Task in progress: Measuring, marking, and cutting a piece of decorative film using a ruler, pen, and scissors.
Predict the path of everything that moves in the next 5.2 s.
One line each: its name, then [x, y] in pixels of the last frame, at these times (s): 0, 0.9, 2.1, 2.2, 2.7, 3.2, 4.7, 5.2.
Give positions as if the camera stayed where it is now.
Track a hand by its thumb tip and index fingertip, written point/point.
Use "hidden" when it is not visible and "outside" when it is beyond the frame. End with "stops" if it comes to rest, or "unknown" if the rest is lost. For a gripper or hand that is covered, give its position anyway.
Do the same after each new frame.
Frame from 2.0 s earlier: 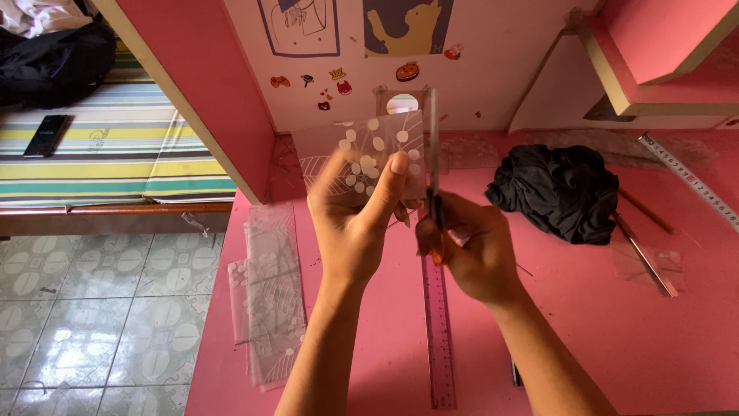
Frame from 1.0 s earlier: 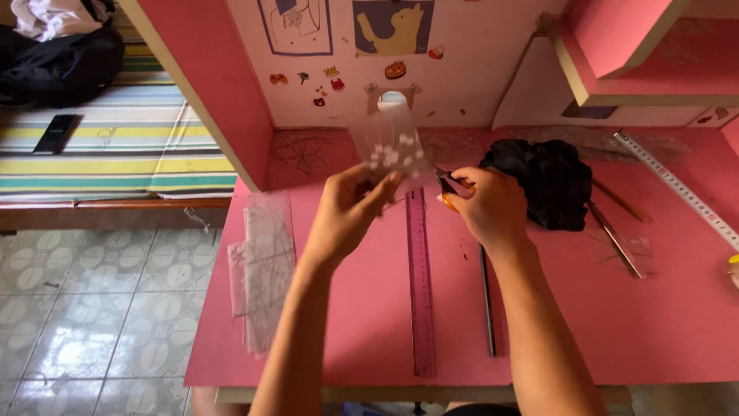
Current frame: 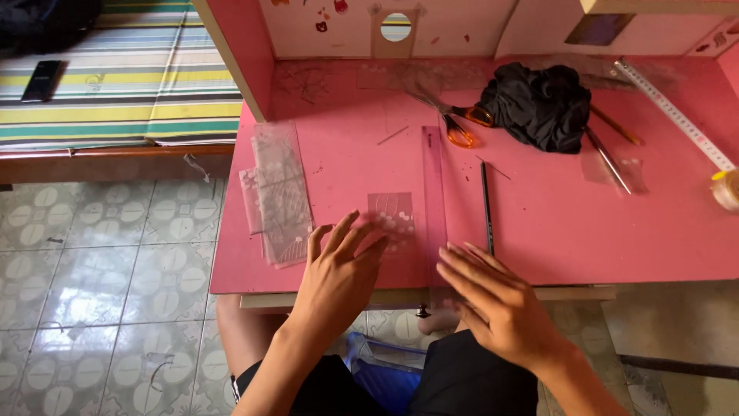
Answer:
purple transparent ruler: [435, 214] [402, 194] stops
left hand: [372, 259]/[388, 244] [391, 237]/[394, 224] stops
right hand: [457, 296]/[439, 264] [405, 290]/[411, 268] [406, 286]/[415, 274] [407, 286]/[414, 273] [413, 286]/[412, 239] [411, 284]/[409, 244] [415, 287]/[410, 230] [414, 286]/[411, 230]

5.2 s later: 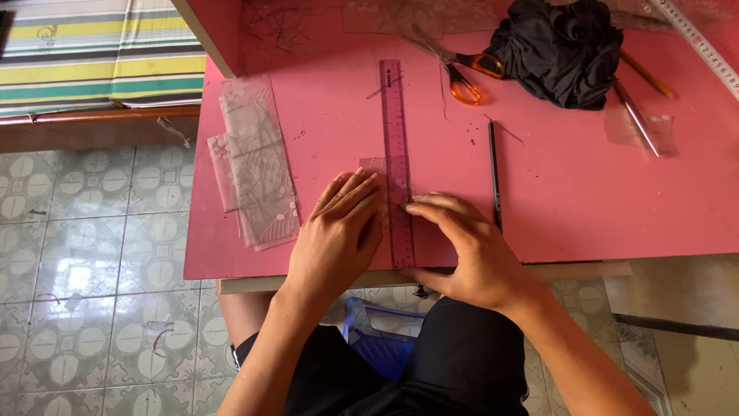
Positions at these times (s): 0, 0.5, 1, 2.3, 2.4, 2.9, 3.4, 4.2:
black pen: [494, 177] [494, 177] [494, 177] [486, 147] [487, 142] [479, 173] [475, 161] [470, 125]
left hand: [381, 213]/[386, 193] [387, 227]/[396, 174] [401, 248]/[392, 180] stops
right hand: [411, 268]/[406, 206] [405, 271]/[406, 207] [406, 272]/[407, 205] [447, 175]/[447, 176] [439, 168]/[437, 171] [420, 188]/[436, 189] [413, 180]/[431, 179] [416, 137]/[432, 144]

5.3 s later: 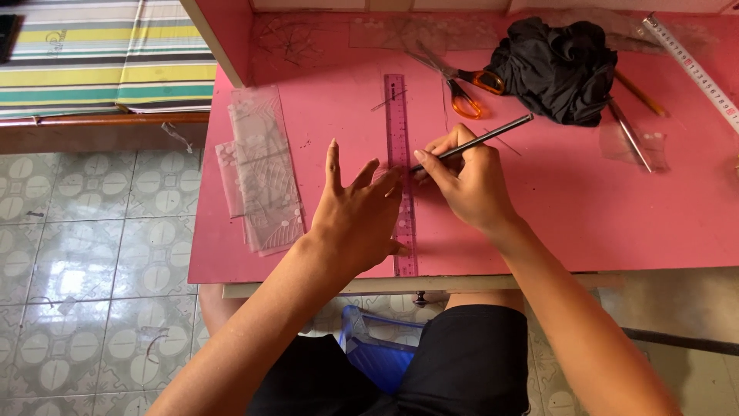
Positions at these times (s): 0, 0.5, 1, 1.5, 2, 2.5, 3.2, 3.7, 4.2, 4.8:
translucent floral film piece: hidden hidden hidden hidden hidden hidden hidden [387, 215] [371, 192] [375, 244]
purple transparent ruler: [401, 173] [401, 173] [401, 173] [401, 173] [401, 173] [401, 173] [401, 173] [401, 173] [384, 163] [426, 142]
black pen: [472, 142] [472, 148] [477, 195] [476, 191] [474, 175] [474, 182] [471, 189] [508, 164] [438, 240] [504, 229]
left hand: [405, 255]/[397, 186] [405, 255]/[397, 187] [406, 254]/[396, 187] [405, 254]/[396, 187] [407, 255]/[395, 186] [406, 254]/[396, 186] [407, 254]/[395, 186] [405, 256]/[402, 184] [369, 236]/[378, 182] [355, 264]/[359, 274]
right hand: [418, 152]/[435, 159] [416, 159]/[435, 164] [416, 207]/[431, 208] [418, 206]/[434, 214] [420, 191]/[437, 197] [420, 199]/[433, 204] [417, 210]/[433, 217] [452, 163]/[458, 164] [412, 225]/[399, 202] [480, 200]/[464, 184]

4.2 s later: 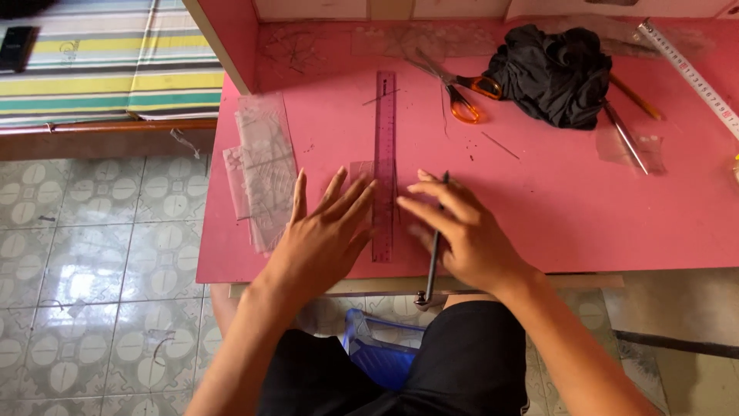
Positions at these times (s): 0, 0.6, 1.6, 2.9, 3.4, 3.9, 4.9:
translucent floral film piece: [372, 193] [375, 242] [399, 213] [433, 184] [458, 184] [446, 185] [470, 235]
purple transparent ruler: [385, 165] [424, 145] stops
black pen: [436, 239] [500, 228] [479, 226] [575, 152] [538, 182] stops
left hand: [370, 236]/[379, 183] [356, 261]/[360, 271] [366, 199]/[368, 185] [386, 165]/[393, 173] [406, 158]/[415, 165] [417, 173]/[420, 165] [435, 169]/[439, 179]
right hand: [411, 225]/[399, 202] [477, 200]/[461, 185] [411, 166]/[402, 183] [567, 121]/[551, 111] [536, 144]/[521, 132] [469, 147]/[462, 141] [470, 184]/[453, 191]

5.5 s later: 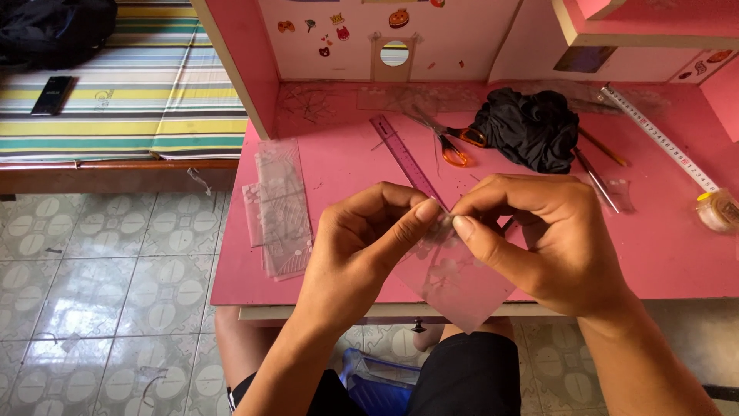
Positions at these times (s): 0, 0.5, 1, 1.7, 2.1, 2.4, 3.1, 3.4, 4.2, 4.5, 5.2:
translucent floral film piece: [457, 273] [460, 273] [466, 267] [458, 258] [457, 258] [433, 208] [437, 155] [413, 128] [420, 112] [362, 68] [387, 41]
orange-handled scissors: [442, 133] [442, 133] [442, 133] [442, 133] [442, 133] [442, 133] [442, 133] [442, 133] [442, 133] [442, 133] [454, 112]
left hand: [433, 210]/[434, 218] [437, 211]/[444, 218] [448, 221]/[449, 226] [442, 217]/[444, 222] [441, 218]/[443, 222] [381, 200]/[425, 188] [414, 193]/[399, 185] [424, 164]/[424, 169] [425, 148]/[423, 155] [374, 93]/[373, 96] [408, 73]/[396, 66]
right hand: [457, 222]/[450, 230] [461, 227]/[457, 229] [470, 224]/[469, 235] [467, 230]/[458, 228] [469, 224]/[455, 226] [464, 219]/[471, 213] [472, 169]/[493, 124] [479, 140]/[489, 114] [512, 213]/[520, 209] [491, 176]/[494, 173] [465, 140]/[476, 132]

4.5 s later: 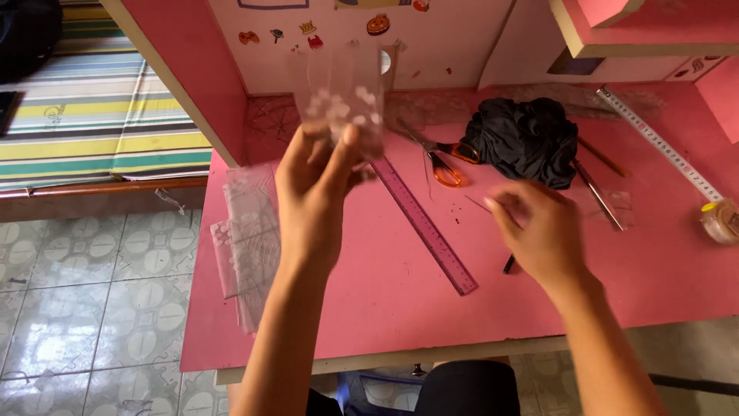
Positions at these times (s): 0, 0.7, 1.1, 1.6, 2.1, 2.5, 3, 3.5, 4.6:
translucent floral film piece: [338, 102] [367, 63] [355, 59] [377, 19] [366, 30] [370, 31] [368, 34] [371, 35] [372, 39]
orange-handled scissors: [431, 148] [447, 135] [432, 83] [433, 69] [421, 86] [418, 86] [422, 87] stops
left hand: [355, 132]/[354, 133] [394, 101]/[379, 91] [393, 112]/[367, 92] [407, 79]/[381, 71] [398, 83]/[378, 80] [403, 88]/[380, 88] [404, 88]/[383, 83] [405, 90]/[383, 79] [406, 92]/[386, 85]
right hand: [490, 201]/[493, 198] [458, 159]/[469, 148] [436, 148]/[436, 103] [443, 134]/[406, 94] [429, 154]/[394, 101] [430, 160]/[397, 106] [428, 155]/[388, 118] [428, 155]/[389, 121] [428, 152]/[397, 149]

